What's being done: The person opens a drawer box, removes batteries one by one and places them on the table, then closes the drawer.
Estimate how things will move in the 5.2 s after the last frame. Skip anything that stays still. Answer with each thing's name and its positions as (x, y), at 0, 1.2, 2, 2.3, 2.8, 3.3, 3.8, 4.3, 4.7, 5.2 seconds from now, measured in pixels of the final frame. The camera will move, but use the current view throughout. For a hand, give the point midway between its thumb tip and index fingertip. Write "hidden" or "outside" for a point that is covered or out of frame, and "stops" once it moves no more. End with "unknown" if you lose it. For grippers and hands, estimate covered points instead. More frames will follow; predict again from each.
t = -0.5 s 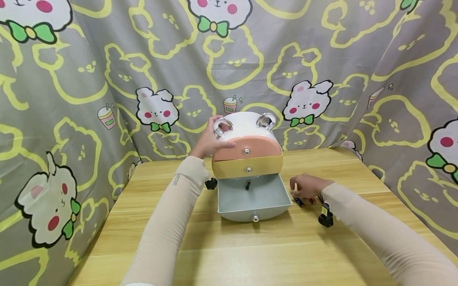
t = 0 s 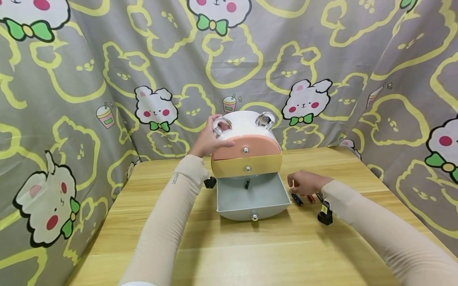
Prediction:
right hand: (292, 191) (287, 183) (281, 183) (281, 183) (277, 183) (273, 183) (270, 184) (264, 187) (262, 188) (258, 190)

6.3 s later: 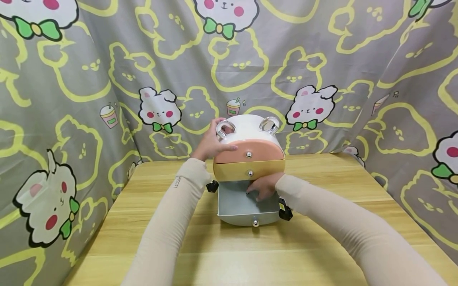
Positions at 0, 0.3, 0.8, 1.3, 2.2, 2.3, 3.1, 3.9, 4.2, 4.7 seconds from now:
black battery: (249, 191) (250, 192) (252, 194) (255, 198) (253, 198) (253, 198) (254, 196) (256, 195) (256, 195) (259, 192)

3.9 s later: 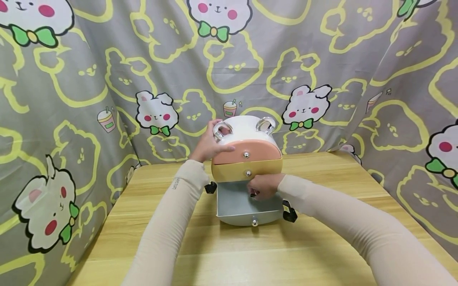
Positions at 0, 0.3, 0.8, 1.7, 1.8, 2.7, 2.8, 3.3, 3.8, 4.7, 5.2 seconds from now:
black battery: (253, 195) (254, 195) (256, 192) (262, 192) (264, 191) (270, 190) (270, 189) (272, 188) (275, 187) (280, 184) (285, 182)
right hand: (256, 198) (257, 199) (257, 198) (263, 198) (264, 197) (270, 195) (270, 195) (273, 193) (276, 192) (281, 190) (285, 187)

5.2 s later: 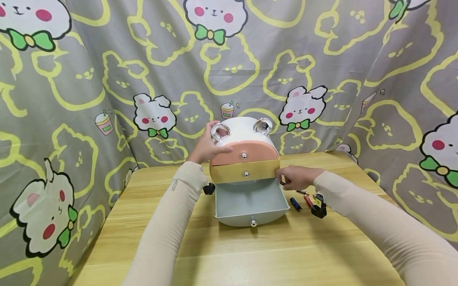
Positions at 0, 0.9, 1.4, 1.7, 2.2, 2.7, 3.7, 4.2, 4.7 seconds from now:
black battery: (283, 182) (286, 182) (285, 185) (286, 188) (287, 191) (288, 192) stops
right hand: (283, 187) (286, 186) (285, 190) (287, 192) (288, 196) (288, 196) (286, 183) (271, 200) (258, 229)

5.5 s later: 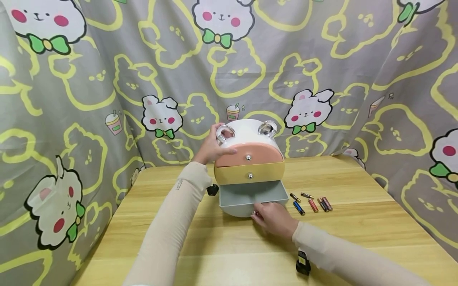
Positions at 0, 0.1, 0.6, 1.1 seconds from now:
right hand: (255, 216) (255, 214) (252, 207) (251, 204)

